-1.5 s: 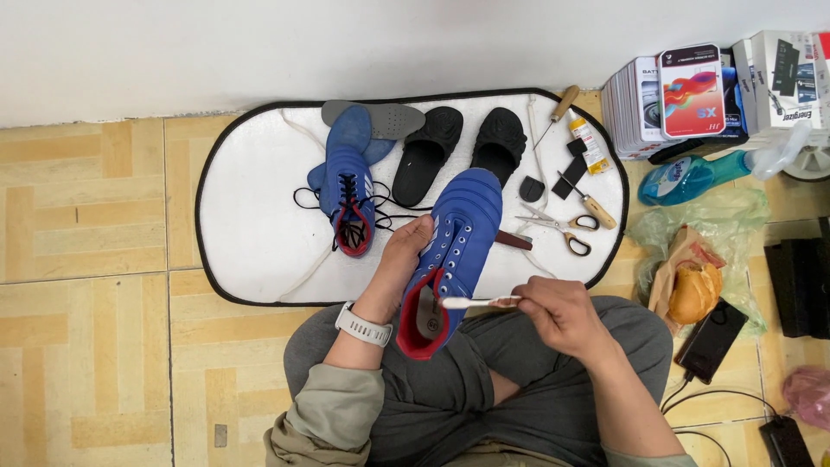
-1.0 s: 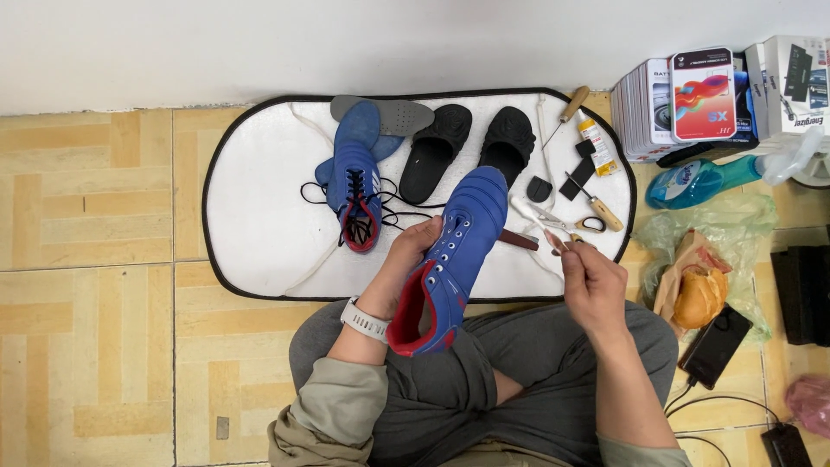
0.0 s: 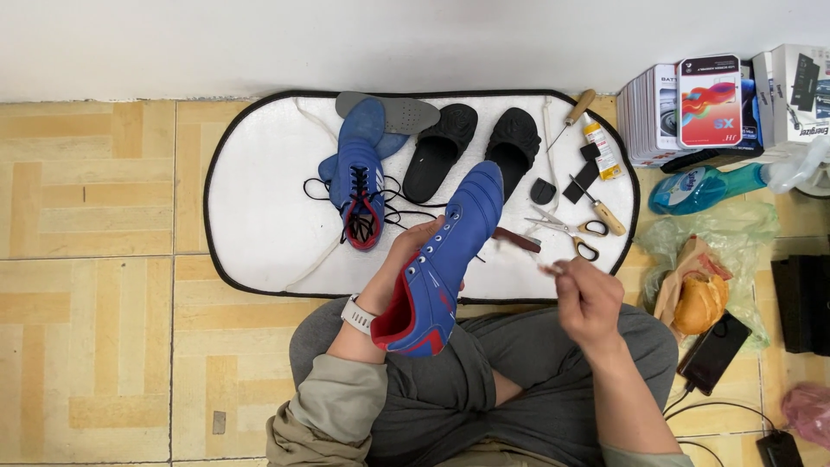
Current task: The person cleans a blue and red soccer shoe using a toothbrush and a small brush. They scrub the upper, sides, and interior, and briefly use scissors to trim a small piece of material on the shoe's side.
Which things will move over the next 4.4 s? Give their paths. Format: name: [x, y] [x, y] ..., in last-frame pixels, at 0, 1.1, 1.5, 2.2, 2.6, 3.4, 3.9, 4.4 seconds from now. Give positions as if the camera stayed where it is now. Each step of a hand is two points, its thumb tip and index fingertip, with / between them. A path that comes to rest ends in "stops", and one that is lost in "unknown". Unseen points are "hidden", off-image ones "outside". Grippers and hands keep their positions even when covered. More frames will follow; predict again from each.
blue and red soccer shoe without laces: [446, 259] [465, 266] [467, 266] [471, 259] [489, 256] [511, 270] [526, 259] [519, 258]
white and brown toothbrush: [532, 263] [549, 268] [560, 236] [498, 222] [516, 254] [625, 216] [582, 234] [533, 260]
left hand: [445, 219]/[466, 236] [450, 215]/[471, 220] [447, 220]/[461, 226] [450, 215]/[464, 223] [510, 262]/[478, 222] [503, 269]/[499, 244] [518, 305]/[521, 230] [490, 266]/[500, 225]
right hand: [563, 275]/[551, 274] [577, 281]/[570, 287] [563, 263]/[547, 258] [473, 290]/[507, 232] [509, 264]/[511, 264] [570, 243]/[573, 247] [559, 260]/[548, 265] [524, 269]/[532, 251]

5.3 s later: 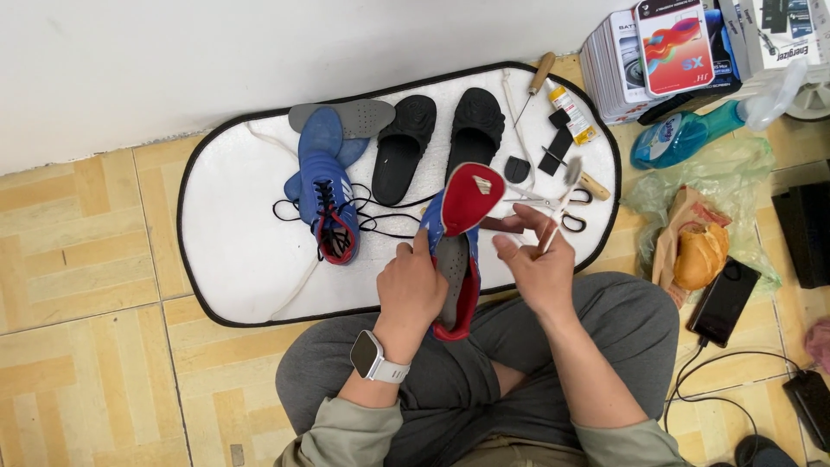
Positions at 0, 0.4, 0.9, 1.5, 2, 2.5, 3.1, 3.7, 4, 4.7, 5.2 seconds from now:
blue and red soccer shoe without laces: [455, 253] [467, 249] [474, 238] [466, 244] [473, 241] [474, 251] [461, 258] [439, 246] [447, 256] [441, 253] [443, 249]
white and brown toothbrush: [558, 214] [534, 218] [505, 233] [505, 265] [506, 246] [508, 238] [526, 240] [506, 289] [513, 276] [522, 293] [508, 277]
worn grey-beige insole: [451, 270] [466, 264] [482, 259] [477, 264] [472, 289] [362, 146] [370, 152] stops
left hand: [429, 270]/[424, 236] [429, 256]/[430, 227] [454, 253]/[450, 252] [473, 268]/[475, 275] [470, 284]/[467, 273] [424, 208]/[368, 188] [429, 237]/[458, 239] [431, 241]/[426, 213] [444, 247]/[437, 217] [434, 236]/[431, 217] [430, 235]/[433, 218]
right hand: [499, 235]/[520, 212] [513, 246]/[503, 255] [503, 244]/[505, 231] [497, 263]/[502, 247] [500, 255]/[502, 244] [500, 251]/[501, 241] [508, 268]/[507, 280] [539, 304]/[531, 297] [543, 294]/[544, 292] [544, 305]/[550, 305] [529, 294]/[532, 293]

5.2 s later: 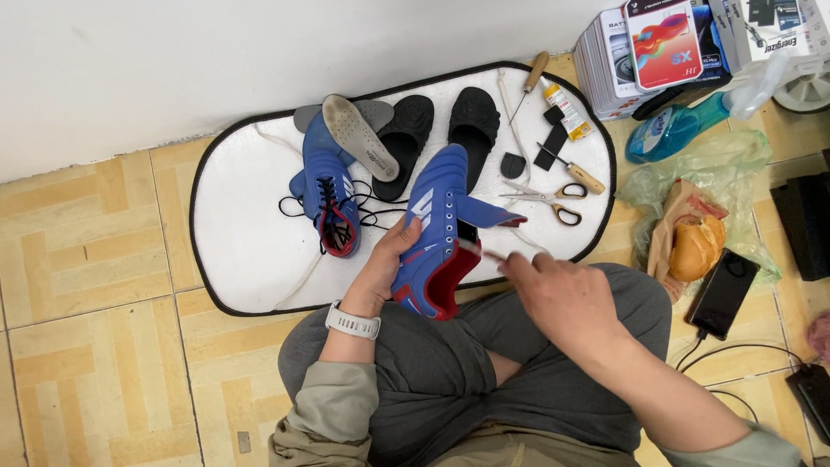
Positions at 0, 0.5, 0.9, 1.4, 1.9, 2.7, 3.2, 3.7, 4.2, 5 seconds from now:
blue and red soccer shoe without laces: [434, 233] [428, 231] [425, 226] [418, 226] [419, 230] [426, 239] [426, 240] [431, 248] [442, 254] [416, 239]
white and brown toothbrush: [495, 257] [481, 302] [509, 258] [485, 276] [486, 256] [512, 228] [518, 230] [520, 216] [511, 211] [498, 262]
left hand: [420, 218]/[426, 206] [410, 217]/[419, 205] [409, 210]/[412, 199] [404, 216]/[395, 201] [411, 213]/[395, 199] [417, 211]/[401, 209] [416, 208]/[401, 207] [417, 218]/[412, 220] [430, 228]/[430, 226] [410, 209]/[395, 209]
right hand: [515, 273]/[518, 272] [509, 314]/[511, 304] [531, 283]/[534, 268] [503, 288]/[507, 284] [504, 271]/[510, 265] [524, 242]/[527, 236] [538, 249]/[539, 244] [539, 235]/[541, 232] [527, 224]/[525, 225] [521, 276]/[520, 269]

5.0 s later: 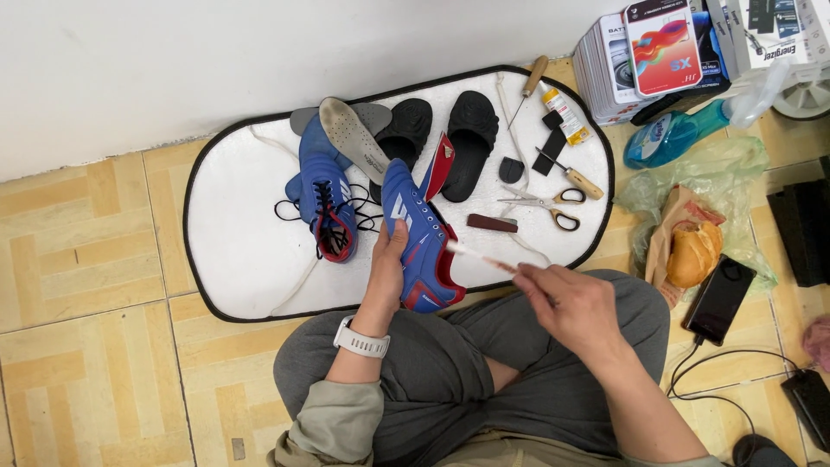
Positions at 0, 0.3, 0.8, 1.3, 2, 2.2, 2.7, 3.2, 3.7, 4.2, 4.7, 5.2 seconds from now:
blue and red soccer shoe without laces: [416, 240] [422, 241] [413, 233] [388, 237] [380, 231] [392, 239] [411, 253] [426, 262] stops
white and brown toothbrush: [498, 263] [525, 237] [494, 270] [509, 268] [509, 268] [496, 270] [499, 252] [525, 232] [494, 269] [520, 254] [517, 236] [499, 289]
left hand: [411, 210]/[395, 209] [417, 217]/[403, 209] [409, 253]/[397, 209] [413, 250]/[400, 208] [389, 242]/[381, 224] [394, 240]/[387, 219] [396, 220]/[411, 225] [412, 223]/[429, 234] [413, 216]/[429, 235] [419, 216]/[425, 233] [423, 218]/[436, 235] [422, 216]/[435, 232]
right hand: [521, 277]/[520, 271] [547, 256]/[548, 249] [515, 289]/[515, 277] [541, 287]/[541, 277] [544, 278]/[540, 273] [521, 269]/[519, 269] [530, 263]/[526, 257] [547, 251]/[550, 243] [514, 272]/[514, 269] [544, 267]/[546, 258] [542, 251]/[544, 246] [518, 285]/[520, 283]

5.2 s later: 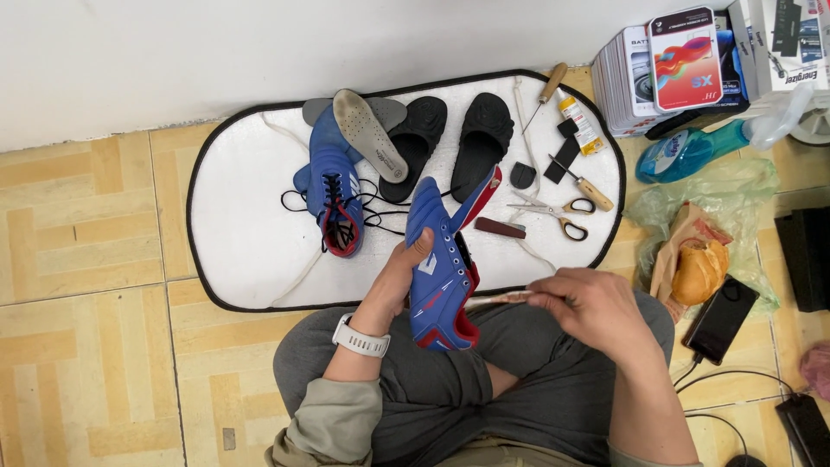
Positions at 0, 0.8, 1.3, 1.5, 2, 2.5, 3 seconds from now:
white and brown toothbrush: [511, 298] [541, 249] [544, 233] [516, 272] [491, 259] [481, 249] [470, 243]
left hand: [440, 220]/[448, 237] [453, 224]/[441, 245] [432, 224]/[435, 245] [410, 217]/[445, 240] [400, 213]/[453, 241] [388, 210]/[454, 233] [477, 286]/[437, 211]
right hand: [531, 295]/[532, 293] [563, 258]/[562, 254] [567, 247]/[568, 240] [541, 276]/[534, 275] [511, 270]/[507, 264] [500, 267]/[500, 258] [489, 262]/[493, 256]

